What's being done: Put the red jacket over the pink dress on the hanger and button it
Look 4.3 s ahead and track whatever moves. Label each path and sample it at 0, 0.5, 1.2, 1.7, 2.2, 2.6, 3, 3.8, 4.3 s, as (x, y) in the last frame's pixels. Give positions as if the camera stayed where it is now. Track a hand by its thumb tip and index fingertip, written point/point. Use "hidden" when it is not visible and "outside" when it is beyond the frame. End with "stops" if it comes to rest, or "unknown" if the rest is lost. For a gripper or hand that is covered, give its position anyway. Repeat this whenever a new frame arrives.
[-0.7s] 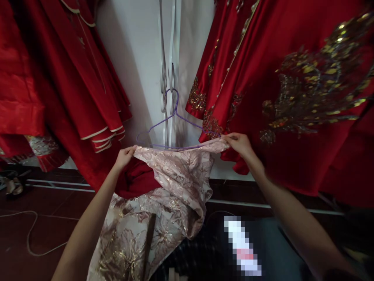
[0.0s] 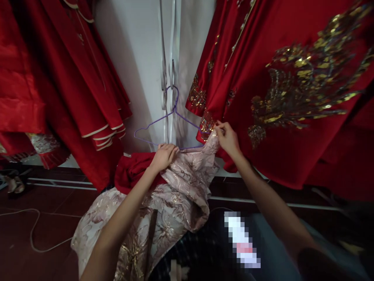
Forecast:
red jacket with flower clasps: (134, 171) (134, 171) (134, 171) (134, 171) (134, 171) (134, 171) (139, 174) (157, 157) (150, 156)
left hand: (178, 152)/(178, 153) (175, 156)/(174, 158) (169, 150)/(173, 151) (133, 149)/(136, 149) (134, 147)/(136, 148) (144, 134)/(149, 138) (138, 160)/(135, 158) (163, 112)/(159, 119) (167, 128)/(160, 132)
right hand: (217, 129)/(216, 129) (234, 129)/(233, 130) (213, 120)/(211, 121) (212, 119)/(213, 121) (212, 118)/(214, 122) (209, 123)/(212, 126) (208, 123)/(213, 126) (204, 132)/(207, 136) (191, 128)/(201, 134)

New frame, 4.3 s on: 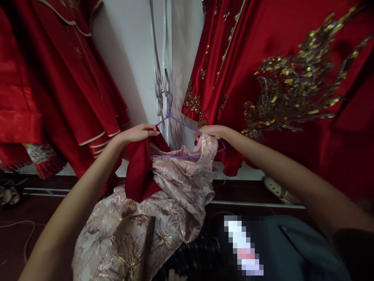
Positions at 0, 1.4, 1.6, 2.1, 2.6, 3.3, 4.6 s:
red jacket with flower clasps: (141, 164) (163, 147) (171, 144) (173, 144) (172, 146) (170, 148) (167, 146)
pink brocade dress: (162, 208) (151, 212) stops
left hand: (162, 134)/(155, 138) (160, 136)/(156, 142) (163, 137)/(158, 142) (161, 134)/(152, 141) (161, 134)/(152, 141) (156, 143)/(154, 142) (155, 151)/(154, 148)
right hand: (187, 133)/(197, 138) (221, 127)/(215, 123) (237, 130)/(230, 127) (242, 131)/(238, 126) (237, 138)/(232, 134) (180, 149)/(184, 153) (179, 153)/(183, 149)

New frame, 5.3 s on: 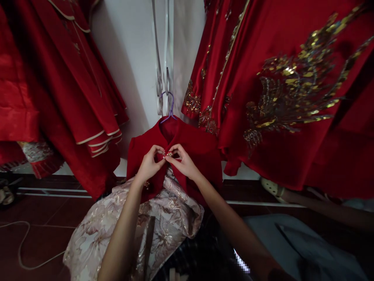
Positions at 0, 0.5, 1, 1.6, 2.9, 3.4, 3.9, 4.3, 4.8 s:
pink brocade dress: (149, 221) (149, 221) (149, 221) (149, 221) (145, 222) (147, 228) stops
left hand: (166, 159)/(164, 153) (167, 161)/(168, 158) (167, 160)/(167, 157) (171, 161)/(172, 160) (184, 194)/(185, 178) (159, 167)/(159, 163) (153, 173)/(152, 167) (152, 170)/(152, 164) (151, 168)/(151, 163)
right hand: (167, 159)/(171, 153) (172, 159)/(172, 154) (172, 157)/(172, 153) (175, 159)/(174, 151) (198, 168)/(196, 160) (179, 164)/(177, 159) (161, 167)/(161, 160) (154, 166)/(155, 161) (155, 164)/(154, 158)

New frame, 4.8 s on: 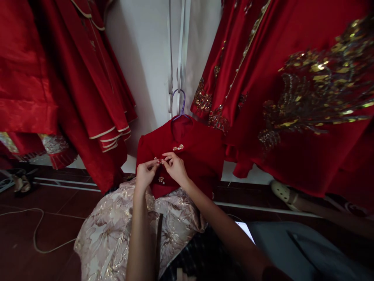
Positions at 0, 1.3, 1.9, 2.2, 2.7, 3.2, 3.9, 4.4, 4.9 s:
left hand: (159, 165)/(160, 161) (159, 165)/(159, 161) (158, 167)/(153, 163) (161, 185)/(167, 182) (164, 182)/(165, 182) (160, 184)/(163, 183) (161, 181)/(159, 181) stops
right hand: (164, 162)/(163, 156) (161, 161)/(162, 155) (171, 161)/(170, 156) (192, 172)/(189, 172) (189, 185)/(188, 179) (165, 177)/(169, 174) (165, 178)/(166, 176) stops

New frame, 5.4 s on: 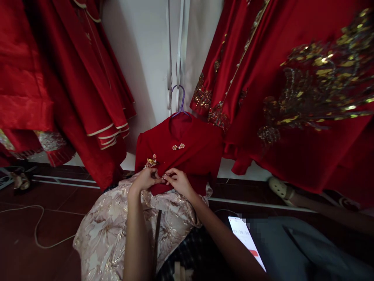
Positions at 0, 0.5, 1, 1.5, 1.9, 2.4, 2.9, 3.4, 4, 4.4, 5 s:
left hand: (164, 181)/(160, 181) (164, 180)/(158, 179) (163, 183)/(158, 179) (162, 181)/(158, 179) (162, 181)/(159, 179) (160, 182)/(159, 181) (161, 184)/(160, 181) (159, 180)/(160, 178) (156, 161)/(157, 163) (157, 162)/(157, 162) (162, 161)/(164, 163)
right hand: (162, 173)/(163, 170) (165, 176)/(165, 174) (179, 168)/(176, 169) (165, 176)/(165, 175) (167, 177)/(166, 177) (167, 180)/(167, 178) (167, 181)/(167, 178) (168, 181)/(168, 177) (171, 179)/(168, 177) (170, 179)/(167, 178) (165, 184)/(167, 180)

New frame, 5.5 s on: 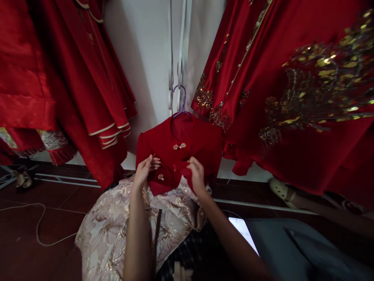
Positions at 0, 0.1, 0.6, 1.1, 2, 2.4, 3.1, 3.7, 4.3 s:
red jacket with flower clasps: (179, 155) (180, 155) (182, 155) (182, 154) (183, 158) (182, 152) (178, 140) (143, 179) (143, 179)
pink brocade dress: (154, 221) (154, 221) (154, 221) (154, 221) (154, 221) (154, 221) (154, 221) (170, 200) (171, 199)
left hand: (153, 156)/(159, 161) (154, 156)/(159, 161) (160, 157)/(164, 162) (174, 151)/(175, 150) (184, 148)/(183, 149) (166, 141)/(167, 130) (137, 137)/(139, 138) (153, 135)/(155, 134) (143, 142)/(142, 145)
right hand: (189, 166)/(193, 170) (199, 161)/(205, 164) (226, 155)/(234, 160) (217, 167)/(227, 169) (202, 189)/(207, 185) (182, 134)/(184, 132) (205, 130)/(212, 137) (221, 131)/(218, 134) (233, 140)/(228, 135)

